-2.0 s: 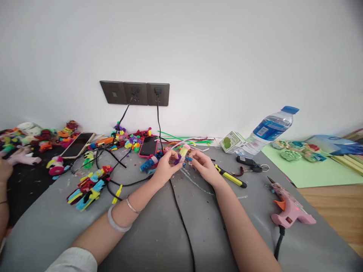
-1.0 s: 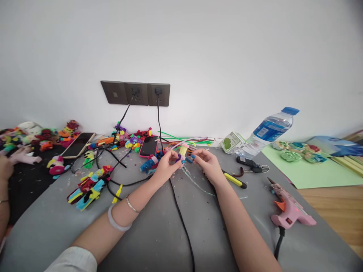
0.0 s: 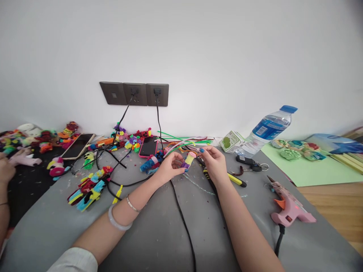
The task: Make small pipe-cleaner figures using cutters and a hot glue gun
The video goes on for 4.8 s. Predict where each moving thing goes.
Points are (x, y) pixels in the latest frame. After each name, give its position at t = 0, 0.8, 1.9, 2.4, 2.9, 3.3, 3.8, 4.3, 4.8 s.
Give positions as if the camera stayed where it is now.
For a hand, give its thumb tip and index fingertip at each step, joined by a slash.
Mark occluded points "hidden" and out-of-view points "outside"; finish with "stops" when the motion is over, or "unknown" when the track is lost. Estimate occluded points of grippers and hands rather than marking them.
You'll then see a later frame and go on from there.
purple, yellow and pink pipe-cleaner figure: (189, 160) (189, 159) (180, 157) (183, 158) (184, 160) (186, 161) (186, 167) stops
pink hot glue gun: (290, 206) (290, 206) (290, 206) (290, 206) (292, 201) (291, 198) (223, 192) (216, 192) (216, 191)
left hand: (188, 171)/(181, 161) (188, 170)/(181, 160) (185, 166)/(180, 156) (187, 170)/(181, 158) (186, 170)/(184, 158) (186, 173)/(186, 160) (188, 176)/(187, 169) stops
right hand: (201, 149)/(201, 151) (204, 147)/(197, 154) (198, 172)/(194, 174) (290, 212)/(292, 225) (276, 206)/(283, 218) (267, 206)/(271, 210) (220, 202)/(204, 197) (213, 204)/(200, 203) (213, 204)/(202, 204)

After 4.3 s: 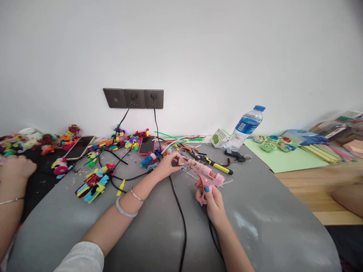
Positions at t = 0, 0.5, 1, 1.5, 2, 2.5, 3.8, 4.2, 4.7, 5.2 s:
purple, yellow and pink pipe-cleaner figure: (180, 161) (181, 161) (181, 160) (181, 160) (180, 159) (181, 158) (178, 150) (179, 152) (182, 156) (183, 157)
pink hot glue gun: (206, 175) (207, 175) (207, 175) (206, 175) (206, 174) (215, 178) hidden (268, 186) stops
tiny pink pipe-cleaner piece: (190, 167) (190, 167) (190, 167) (190, 167) (190, 167) (190, 167) (190, 167) (187, 164) (194, 144) (198, 140)
left hand: (182, 168)/(182, 162) (182, 166)/(183, 161) (181, 166)/(182, 160) (181, 165)/(182, 160) (180, 165)/(180, 160) (178, 162)/(179, 158) (181, 160)/(176, 153) (182, 161)/(177, 155) (183, 163)/(180, 158) (183, 164)/(181, 159)
right hand: (205, 185)/(195, 188) (205, 185)/(196, 189) (204, 186)/(197, 190) (203, 188)/(196, 192) (204, 186)/(198, 194) (212, 189)/(202, 188) (247, 178)/(248, 177) (191, 166)/(188, 168) (194, 145)/(194, 144) (198, 141)/(199, 141)

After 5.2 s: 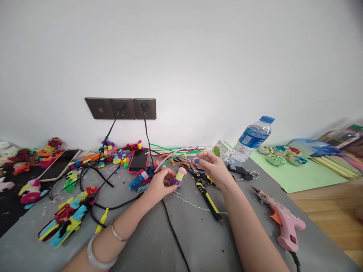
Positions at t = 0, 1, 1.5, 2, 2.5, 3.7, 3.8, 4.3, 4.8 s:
tiny pink pipe-cleaner piece: (196, 157) (185, 166) (185, 166) (185, 167) hidden hidden hidden hidden hidden
right hand: (197, 159)/(198, 157) (185, 166)/(185, 167) (186, 165)/(185, 167) (184, 166)/(185, 169) (187, 164)/(187, 166) (183, 167)/(185, 170) (183, 167)/(184, 170) (183, 167)/(184, 171) (188, 160)/(187, 166)

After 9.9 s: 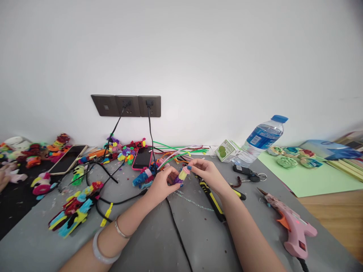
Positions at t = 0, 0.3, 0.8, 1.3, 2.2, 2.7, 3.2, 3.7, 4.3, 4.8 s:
purple, yellow and pink pipe-cleaner figure: (183, 175) (183, 174) (183, 175) (182, 175) (176, 169) (175, 167) (177, 167) (174, 164) (176, 165) (178, 173)
left hand: (180, 184)/(180, 179) (180, 185)/(180, 179) (180, 184)/(180, 179) (181, 184)/(179, 179) (175, 175)/(175, 169) (175, 175)/(173, 168) (175, 176)/(175, 170) (175, 171)/(167, 167) (174, 173)/(174, 173) (175, 178)/(178, 179)
right hand: (187, 166)/(188, 168) (187, 166)/(188, 168) (187, 166)/(188, 169) (189, 164)/(189, 169) (205, 152)/(200, 155) (193, 166)/(187, 165) (188, 167)/(184, 166) (195, 160)/(193, 158) (192, 159)/(192, 158) (191, 160)/(191, 161)

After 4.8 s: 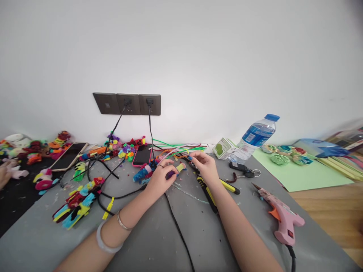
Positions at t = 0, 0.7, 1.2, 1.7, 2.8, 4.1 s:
thin dark brown pipe cleaner: (181, 160) (170, 168) (171, 168) (171, 169) stops
right hand: (190, 157)/(190, 157) (179, 169)/(180, 171) (179, 169)/(179, 167) (179, 169)/(179, 168) (179, 170)/(179, 169) (181, 169)/(180, 171)

